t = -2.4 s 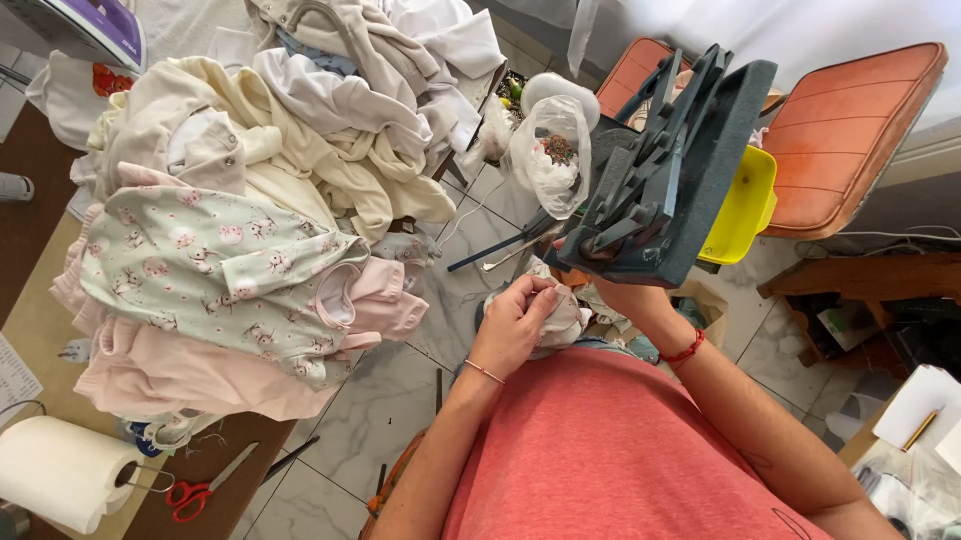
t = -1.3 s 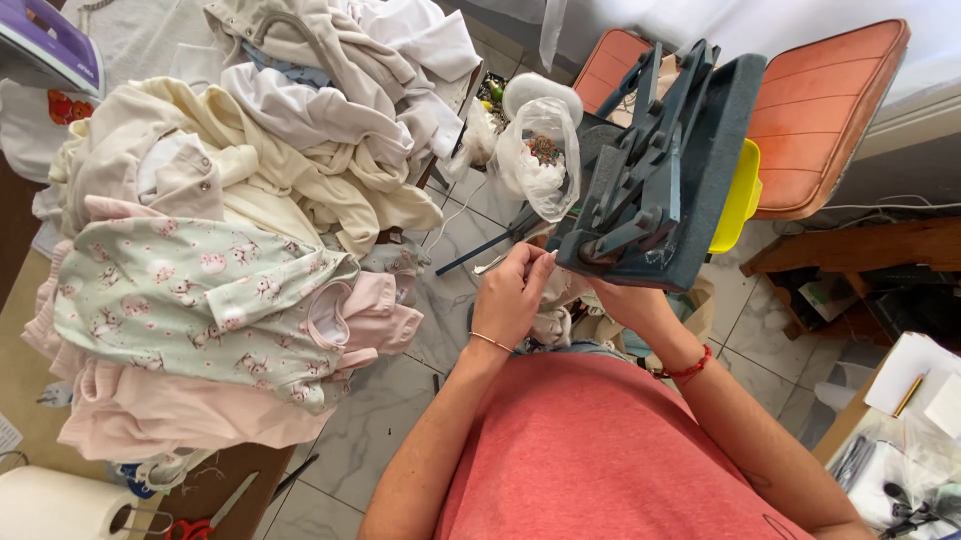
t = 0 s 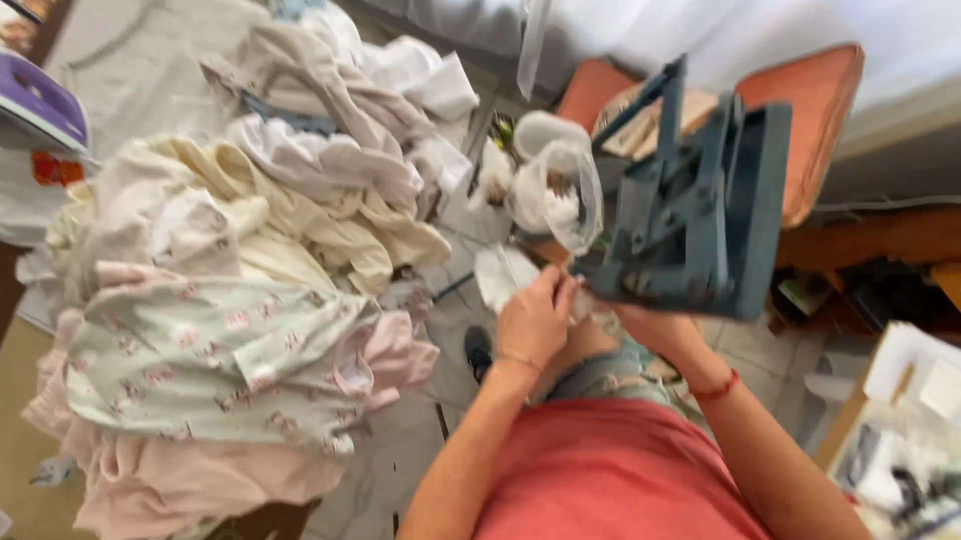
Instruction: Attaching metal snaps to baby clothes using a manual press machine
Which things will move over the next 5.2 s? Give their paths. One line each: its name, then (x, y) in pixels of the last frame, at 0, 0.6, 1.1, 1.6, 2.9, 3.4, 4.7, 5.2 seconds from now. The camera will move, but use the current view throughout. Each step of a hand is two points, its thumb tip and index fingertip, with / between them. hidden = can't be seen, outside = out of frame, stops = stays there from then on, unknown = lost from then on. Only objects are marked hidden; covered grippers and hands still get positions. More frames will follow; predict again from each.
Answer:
pale green floral baby bodysuit: (518, 282) (559, 333) (592, 342) (615, 354) (603, 366) (584, 371) (604, 360) (598, 355)
left hand: (573, 289)/(566, 295) (561, 351)/(546, 346) (611, 343)/(591, 369) (601, 334)/(617, 351) (593, 334)/(589, 352) (577, 346)/(570, 363) (594, 331)/(601, 337) (591, 331)/(598, 331)
right hand: (623, 299)/(607, 284) (589, 360)/(591, 361) (687, 199)/(695, 200) (678, 180)/(683, 180) (714, 250)/(731, 265) (711, 230)/(729, 246) (616, 288)/(614, 279) (604, 295)/(595, 281)

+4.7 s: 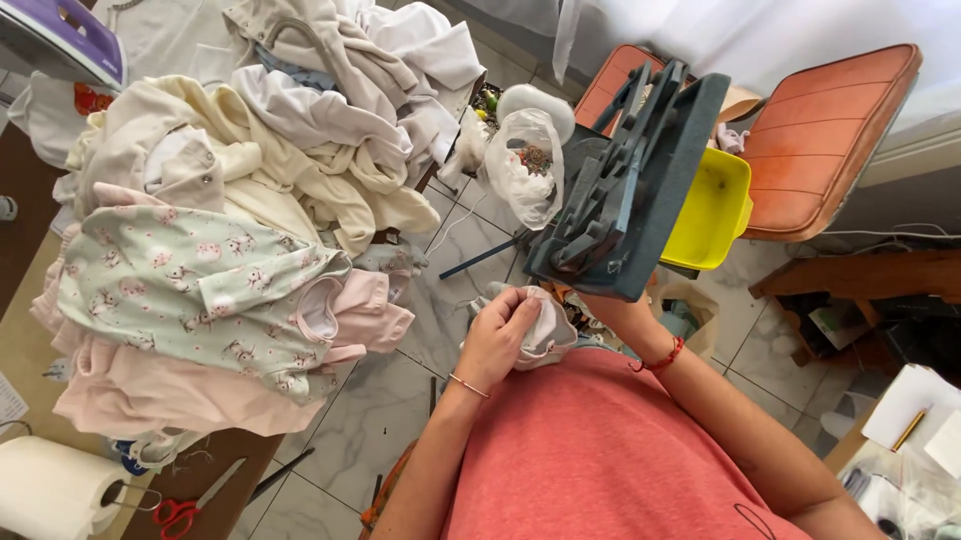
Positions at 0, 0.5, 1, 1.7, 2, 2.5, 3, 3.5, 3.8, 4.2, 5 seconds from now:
pale green floral baby bodysuit: (542, 330) (537, 324) (549, 306) (517, 247) (510, 237) (543, 291) (541, 323) (572, 345) (600, 332) (609, 326) (612, 322)
left hand: (536, 300)/(543, 307) (533, 300)/(542, 302) (528, 269)/(531, 274) (528, 256)/(524, 264) (526, 255)/(524, 265) (535, 255)/(531, 263) (545, 304)/(545, 302) (602, 362)/(594, 364) (608, 361)/(601, 364) (609, 346)/(610, 349) (605, 348)/(599, 345)
right hand: (577, 264)/(576, 256) (570, 273)/(564, 257) (578, 285)/(560, 270) (575, 293)/(569, 275) (566, 290)/(563, 271) (573, 296)/(576, 275) (554, 375)/(555, 369) (635, 394)/(612, 393) (637, 368)/(620, 367) (627, 349)/(629, 343) (623, 333)/(616, 333)

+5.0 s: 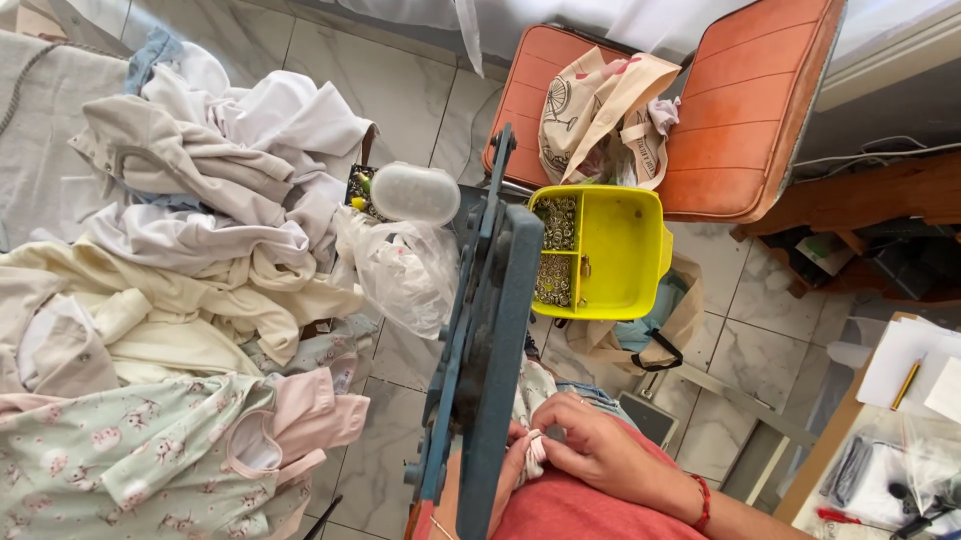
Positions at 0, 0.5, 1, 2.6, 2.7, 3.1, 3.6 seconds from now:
pale green floral baby bodysuit: (532, 420) (527, 457) (486, 441) (681, 528) outside outside outside
left hand: (529, 454)/(528, 440) (533, 462)/(515, 463) (521, 485)/(518, 477) (570, 469)/(573, 459) (551, 445)/(556, 436) unknown
right hand: (540, 440)/(535, 438) (545, 467)/(536, 467) (538, 472)/(532, 471) outside outside outside outside

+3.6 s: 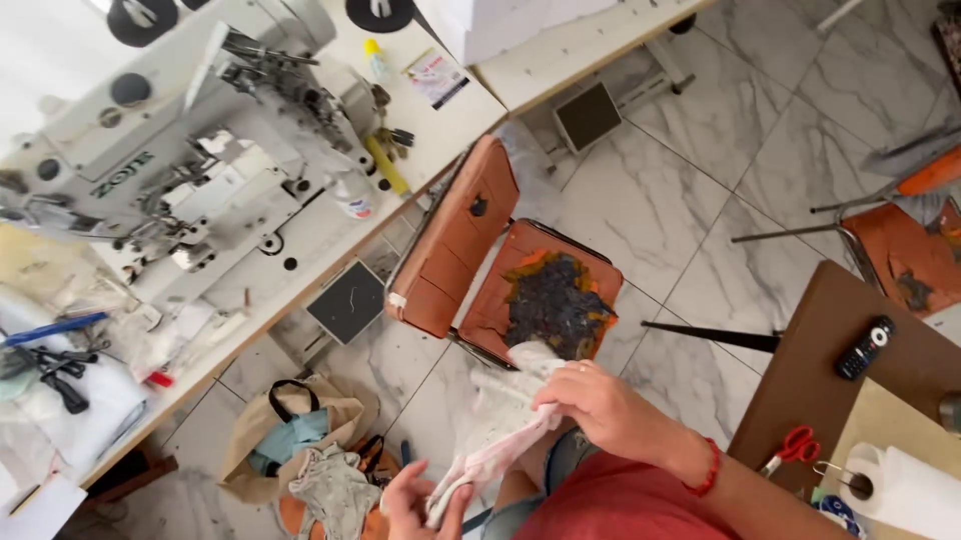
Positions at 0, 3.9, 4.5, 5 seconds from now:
pale green floral baby bodysuit: (499, 428) (914, 102) outside outside
left hand: (481, 484)/(440, 456) outside outside outside

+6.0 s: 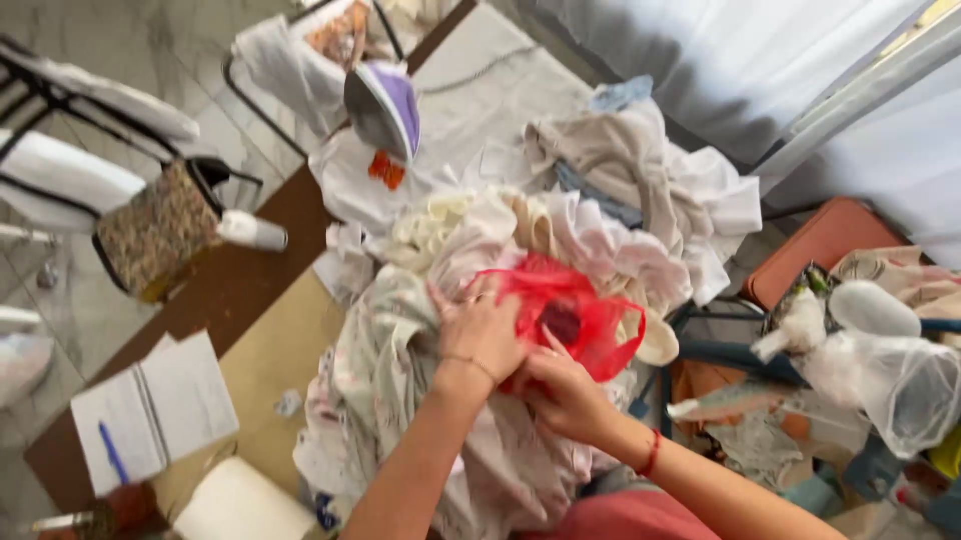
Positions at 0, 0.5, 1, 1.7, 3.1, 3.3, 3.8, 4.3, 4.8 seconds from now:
red plastic bag: (559, 315) (580, 303) (562, 298) (574, 318) stops
small clear packet of metal snaps: hidden hidden hidden (597, 316) outside outside outside outside outside
left hand: (513, 339)/(510, 315) (563, 298)/(570, 290) (541, 338)/(540, 321) (600, 514)/(604, 497) outside outside outside outside outside
right hand: (515, 390)/(512, 387) (592, 320)/(571, 291) (575, 312)/(572, 292) (616, 308)/(616, 309) outside outside outside outside outside

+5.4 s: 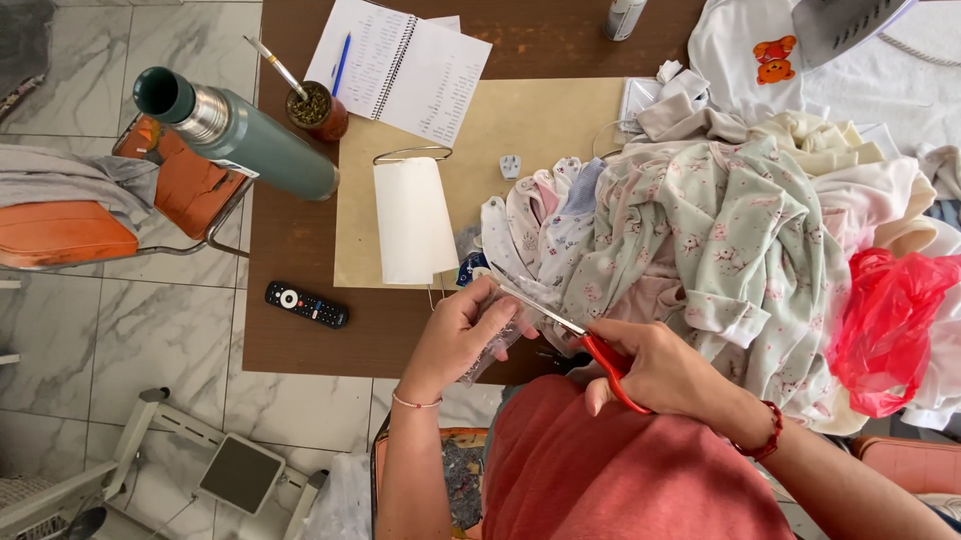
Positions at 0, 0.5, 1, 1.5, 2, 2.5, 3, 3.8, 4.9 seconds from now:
pale green floral baby bodysuit: (713, 247) (713, 247) (713, 247) (713, 247) (713, 247) (713, 247) (713, 247) (713, 247) (782, 303)
small clear packet of metal snaps: (493, 333) (434, 298) (538, 234) outside outside outside outside outside (713, 322)
red-handled scissors: (583, 336) (535, 327) (516, 277) (519, 312) (519, 312) (519, 312) (519, 312) (519, 312) hidden
left hand: (520, 305)/(520, 317) (439, 278)/(441, 272) (545, 259)/(535, 252) (866, 538)/(830, 513) outside outside outside (743, 513)/(732, 505) (838, 324)/(816, 307)
right hand: (577, 410)/(585, 359) (521, 359)/(532, 347) (512, 316)/(512, 294) (753, 432)/(680, 413) outside outside outside outside (857, 412)/(844, 398)

